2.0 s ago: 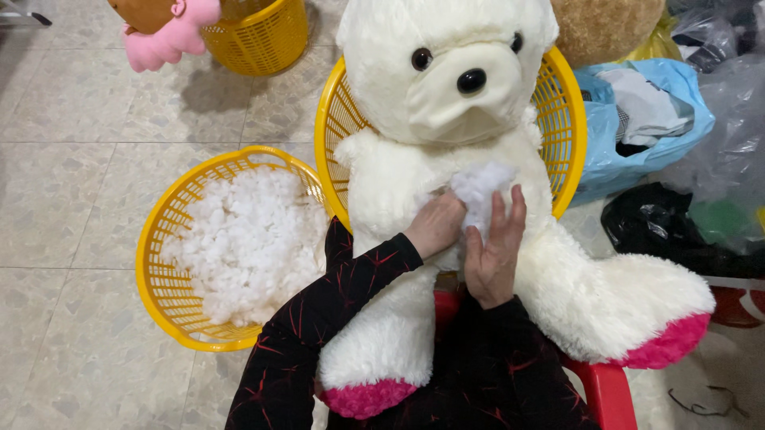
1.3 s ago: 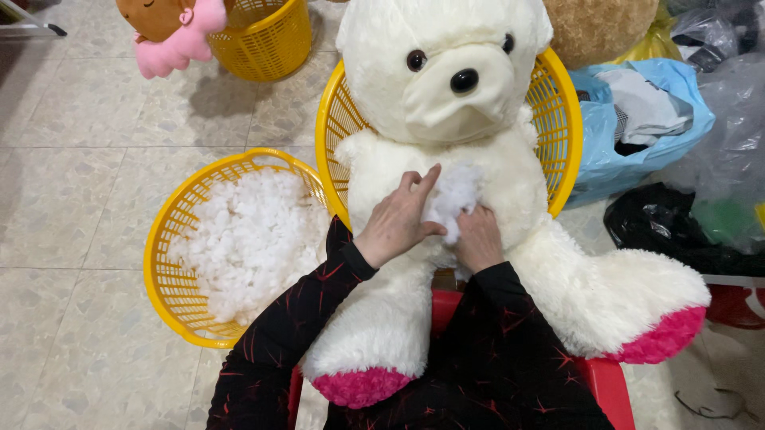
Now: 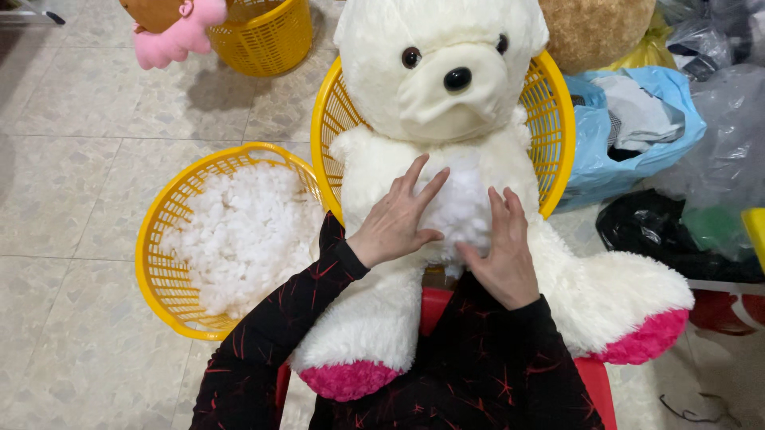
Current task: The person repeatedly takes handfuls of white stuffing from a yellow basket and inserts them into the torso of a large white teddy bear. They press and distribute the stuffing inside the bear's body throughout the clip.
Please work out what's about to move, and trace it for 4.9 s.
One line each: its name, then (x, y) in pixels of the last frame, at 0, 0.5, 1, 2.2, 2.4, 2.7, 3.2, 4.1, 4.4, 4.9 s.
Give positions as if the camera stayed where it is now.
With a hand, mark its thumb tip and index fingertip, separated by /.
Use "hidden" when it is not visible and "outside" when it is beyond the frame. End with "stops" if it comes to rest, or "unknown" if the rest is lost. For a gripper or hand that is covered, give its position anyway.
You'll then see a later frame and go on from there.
handful of white stuffing: (459, 207) (456, 204) (457, 201) (459, 213) (445, 203) (442, 205) hidden hidden hidden hidden
left hand: (436, 241)/(445, 170) (438, 206)/(440, 201) (419, 233)/(447, 184) (422, 215)/(440, 173) (426, 246)/(420, 227) (423, 241)/(420, 237) (410, 254)/(409, 249) (409, 240)/(419, 218) (422, 247)/(424, 215) (450, 239)/(447, 228)
right hand: (462, 244)/(494, 191) (470, 215)/(467, 208) (470, 235)/(483, 176) (468, 244)/(471, 202) (454, 255)/(450, 215) (455, 235)/(444, 220) (432, 229)/(436, 229) (442, 218)/(445, 216) (458, 219)/(462, 220) (460, 283)/(460, 265)

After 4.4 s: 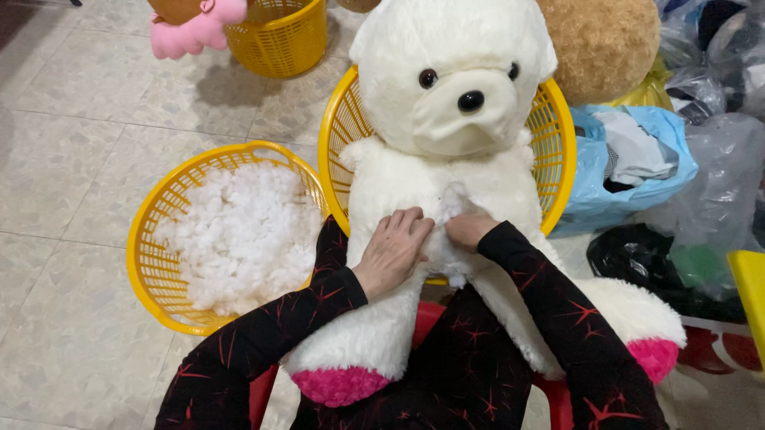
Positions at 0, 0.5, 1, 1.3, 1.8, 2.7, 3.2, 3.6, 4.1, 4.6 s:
large white teddy bear: (445, 196) (441, 197) (443, 196) (446, 191) (446, 196) (430, 208) (430, 204) (443, 204) (446, 196) (447, 194)
left hand: (424, 259)/(429, 227) (451, 253)/(450, 242) (446, 256)/(446, 249) (442, 265)/(444, 253) (444, 258)/(441, 250) (472, 244)/(470, 240) (466, 242)/(466, 235) (456, 268)/(450, 263) (453, 241)/(475, 220) (478, 235)/(493, 218)
right hand: (457, 235)/(461, 236) (457, 298)/(458, 280) (448, 271)/(452, 267) (443, 252)/(442, 247) (467, 272)/(473, 264) (512, 287)/(509, 276) (525, 278)/(531, 272) (508, 299)/(524, 275) (502, 214)/(511, 212) (518, 218)/(518, 214)

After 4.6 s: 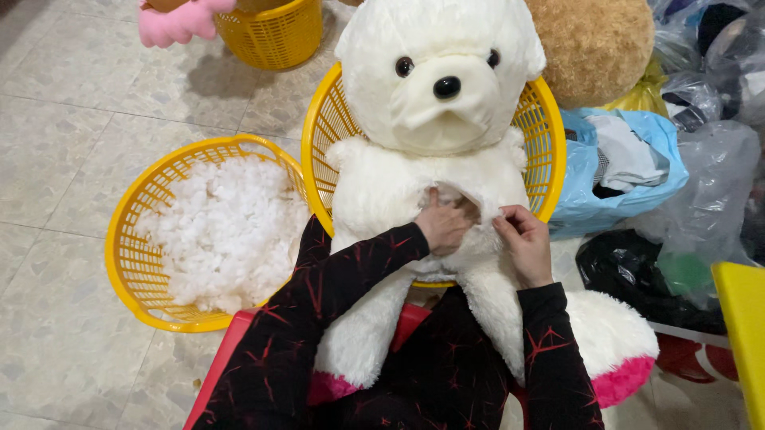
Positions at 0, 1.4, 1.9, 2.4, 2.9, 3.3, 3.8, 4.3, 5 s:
handful of white stuffing: hidden hidden hidden hidden hidden hidden hidden (283, 206) (247, 184)
left hand: (459, 236)/(474, 219) (409, 226)/(395, 181) (413, 261)/(423, 221) (410, 254)/(412, 205) (267, 214)/(236, 182) (266, 255)/(255, 230) (281, 183)/(245, 155) (299, 214)/(294, 215) (250, 210)/(241, 206)
right hand: (496, 221)/(496, 216) (411, 240)/(402, 233) (432, 239)/(427, 228) (463, 230)/(459, 224) (291, 229)/(283, 211) (277, 220)/(281, 198) (277, 184)/(286, 168) (280, 189)/(290, 174) (259, 158)/(247, 151)

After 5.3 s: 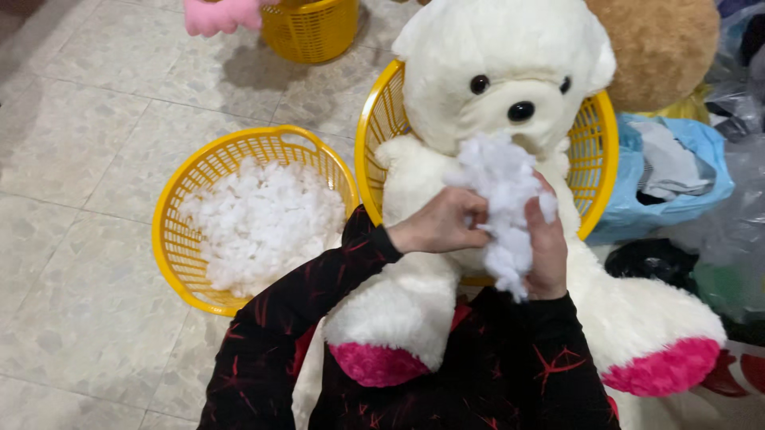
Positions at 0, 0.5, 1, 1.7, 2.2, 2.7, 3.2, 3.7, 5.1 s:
handful of white stuffing: (504, 205) (515, 200) (517, 213) (505, 214) (520, 204) (506, 220) (507, 225) (508, 224) (523, 218)
left hand: (479, 237)/(474, 226) (492, 223)/(486, 217) (473, 303)/(462, 276) (412, 319)/(425, 315) (495, 254)/(523, 174) (459, 224)/(460, 224) (484, 244)/(511, 173) (485, 221)/(499, 205) (505, 218)/(514, 190)
right hand: (530, 202)/(526, 173) (489, 254)/(533, 207) (521, 268)/(559, 200) (503, 261)/(523, 230) (517, 224)/(556, 185) (543, 219)/(546, 204) (502, 252)/(496, 229) (512, 244)/(531, 199) (544, 200)/(543, 201)

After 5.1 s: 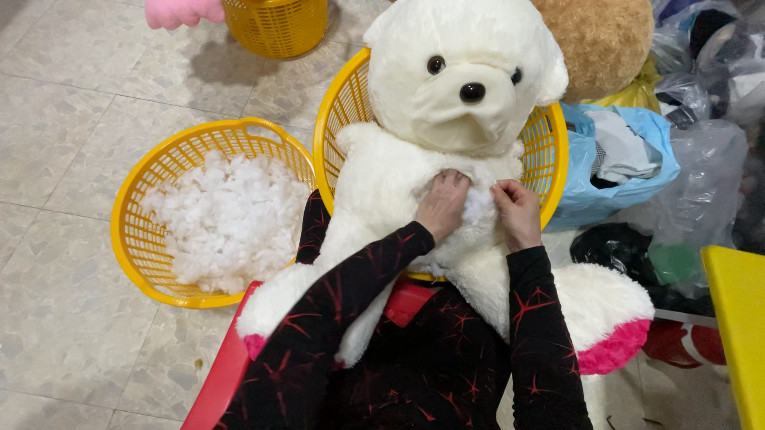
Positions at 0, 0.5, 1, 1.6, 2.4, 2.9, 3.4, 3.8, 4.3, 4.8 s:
handful of white stuffing: (473, 205) (462, 201) (463, 197) (465, 199) (447, 213) hidden hidden hidden hidden hidden
left hand: (457, 206)/(465, 179) (460, 248)/(471, 216) (467, 216)/(461, 214) (446, 227)/(451, 217) (406, 204)/(400, 186) (417, 192)/(407, 177) (400, 187)/(399, 186) (404, 193)/(403, 190) (402, 195)/(401, 194) (449, 221)/(459, 198)
right hand: (493, 188)/(492, 189) (495, 190)/(494, 191) (493, 193)/(493, 194) (496, 208)/(496, 196) (465, 218)/(470, 216) (447, 234)/(455, 203) (444, 233)/(445, 205) (418, 217)/(411, 211) (425, 208)/(419, 202) (484, 206)/(494, 201)

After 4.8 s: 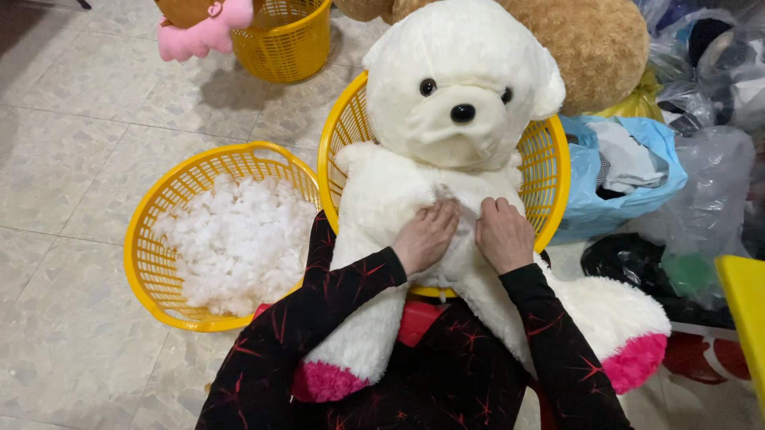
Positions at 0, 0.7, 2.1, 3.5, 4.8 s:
left hand: (444, 234)/(452, 210) (476, 213)/(475, 206) (464, 248)/(475, 238) (501, 312)/(537, 288) (451, 404)/(488, 359)
right hand: (477, 217)/(487, 213) (484, 214)/(487, 211) (490, 260)/(534, 230) (545, 270)/(546, 255) (559, 308)/(550, 278)

